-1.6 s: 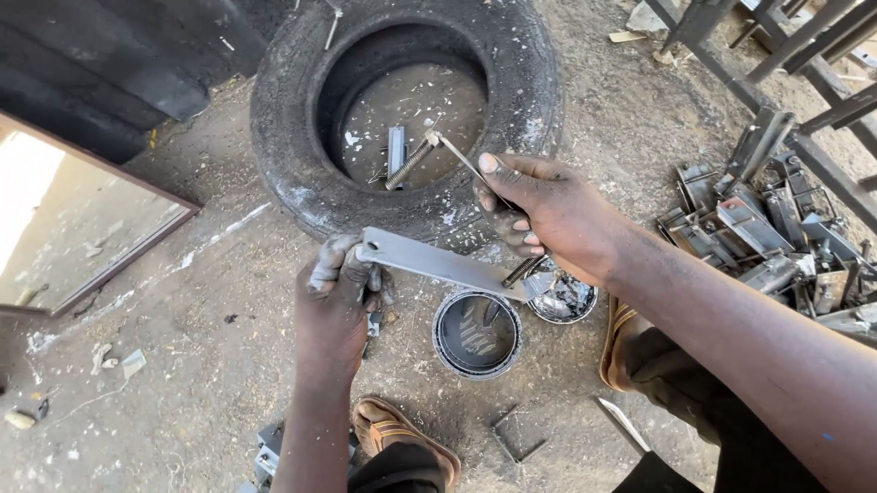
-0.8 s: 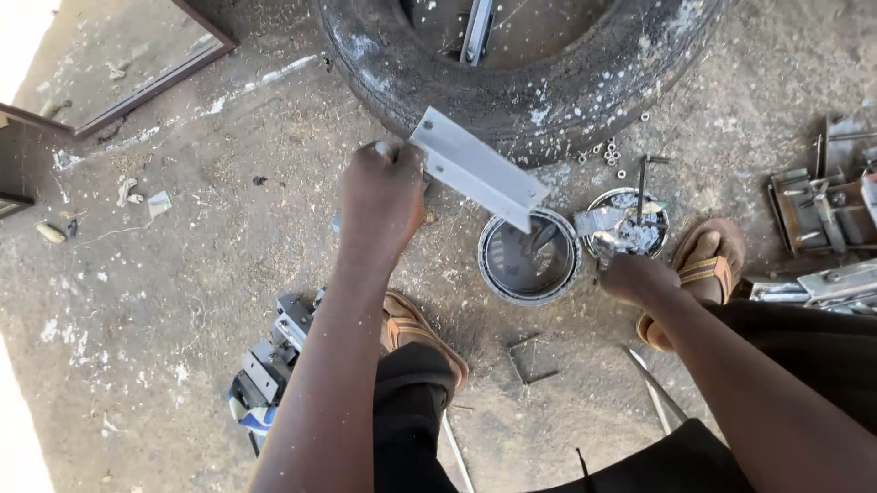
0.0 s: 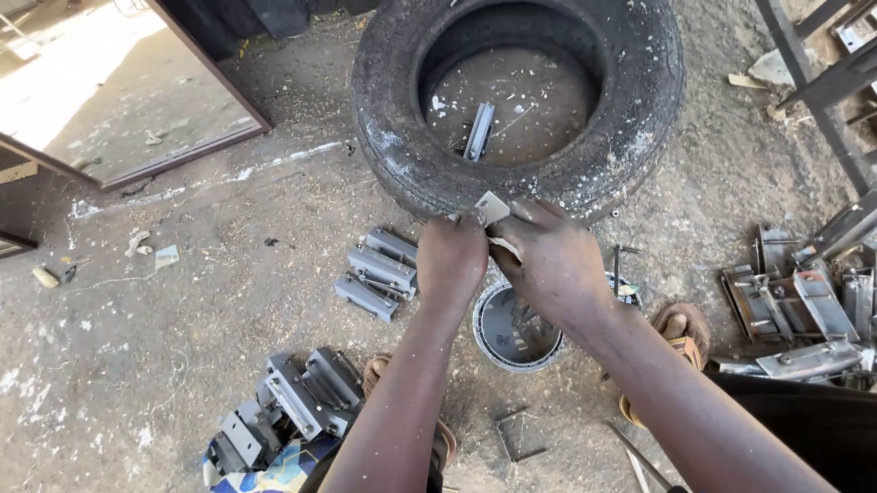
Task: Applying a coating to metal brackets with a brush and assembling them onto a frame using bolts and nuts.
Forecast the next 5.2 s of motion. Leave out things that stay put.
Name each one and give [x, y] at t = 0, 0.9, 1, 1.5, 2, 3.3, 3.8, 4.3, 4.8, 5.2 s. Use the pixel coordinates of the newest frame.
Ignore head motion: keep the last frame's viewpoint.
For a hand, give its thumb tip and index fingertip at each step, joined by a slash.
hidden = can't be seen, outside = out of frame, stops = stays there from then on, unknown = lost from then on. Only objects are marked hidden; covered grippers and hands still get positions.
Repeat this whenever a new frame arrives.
grey metal angle bracket: [491, 214] [516, 275] [516, 272] [465, 233] [456, 213] [515, 238] [497, 241] [505, 237] stops
U-shaped metal strip with two bolts: [510, 440] [510, 440] [510, 440] [510, 440] hidden [559, 218] [539, 227] [554, 218] [565, 217] [558, 213]
left hand: [481, 229]/[473, 243] [495, 272]/[494, 268] [488, 267]/[490, 264] [444, 233]/[447, 231] [431, 206]/[438, 213] [472, 206]/[474, 209] [452, 208]/[453, 207] [462, 204]/[468, 207] stops
right hand: [500, 247]/[502, 240] [520, 258]/[522, 257] [517, 262]/[523, 255] [516, 411]/[521, 410] [506, 419]/[510, 433] [591, 221]/[585, 256] [563, 224]/[554, 254] [570, 202]/[572, 225] [570, 204]/[578, 229] [544, 200]/[584, 243]

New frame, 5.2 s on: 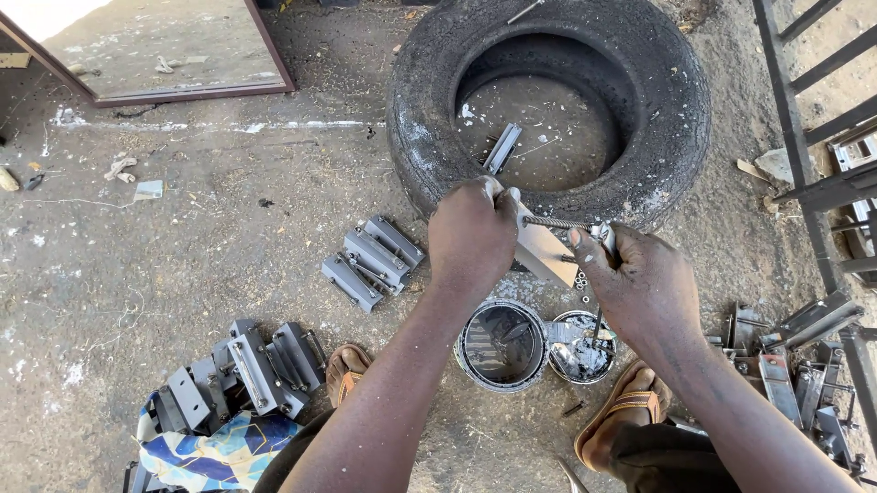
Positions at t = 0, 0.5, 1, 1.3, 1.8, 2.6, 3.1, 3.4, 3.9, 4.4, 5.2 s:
grey metal angle bracket: [537, 249] [557, 253] [557, 242] [540, 229] [571, 247] [566, 253] [552, 252] [573, 287] [580, 275] [586, 245] [579, 243]
U-shaped metal strip with two bolts: [592, 240] [605, 239] [610, 238] [580, 242] [590, 284] [565, 273] [545, 252] [577, 294] [588, 295] [589, 264] [563, 264]
left hand: [506, 204]/[504, 208] [528, 215]/[524, 223] [529, 213]/[528, 221] [514, 204]/[512, 213] [545, 214]/[537, 225] [543, 214]/[539, 228] [533, 238]/[535, 225] [555, 267]/[564, 256] [556, 256]/[553, 248] [592, 281]/[584, 299] [578, 263]/[567, 295]
right hand: [580, 224]/[605, 275] [593, 216]/[629, 266] [578, 216]/[620, 258] [566, 250]/[577, 246] [584, 315]/[597, 243] [573, 288]/[587, 260] [612, 244]/[597, 209] [624, 282]/[570, 242] [612, 282]/[607, 288] [615, 249]/[600, 275] [582, 277]/[569, 285]

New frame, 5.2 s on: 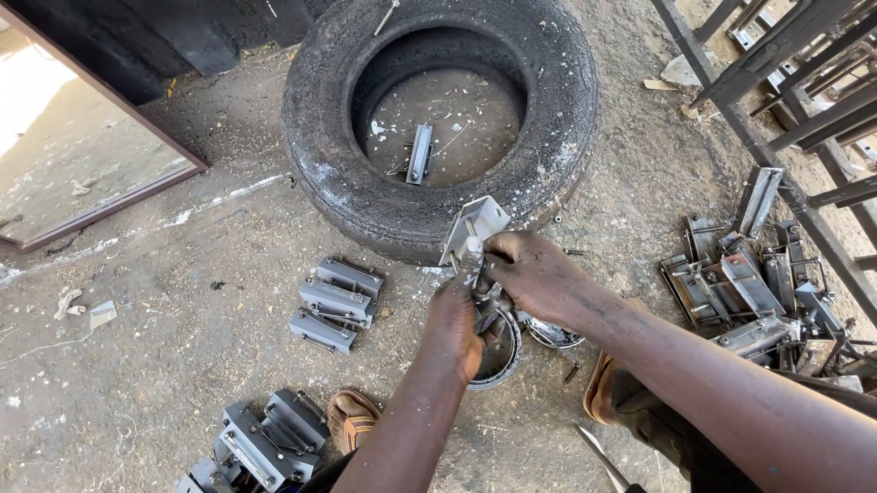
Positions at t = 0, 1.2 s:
grey metal angle bracket: [474, 236] [426, 265]
U-shaped metal strip with two bolts: [469, 260] [418, 260]
left hand: [478, 256]/[483, 287] [458, 285]/[377, 273]
right hand: [485, 268]/[480, 278] [533, 241]/[543, 245]

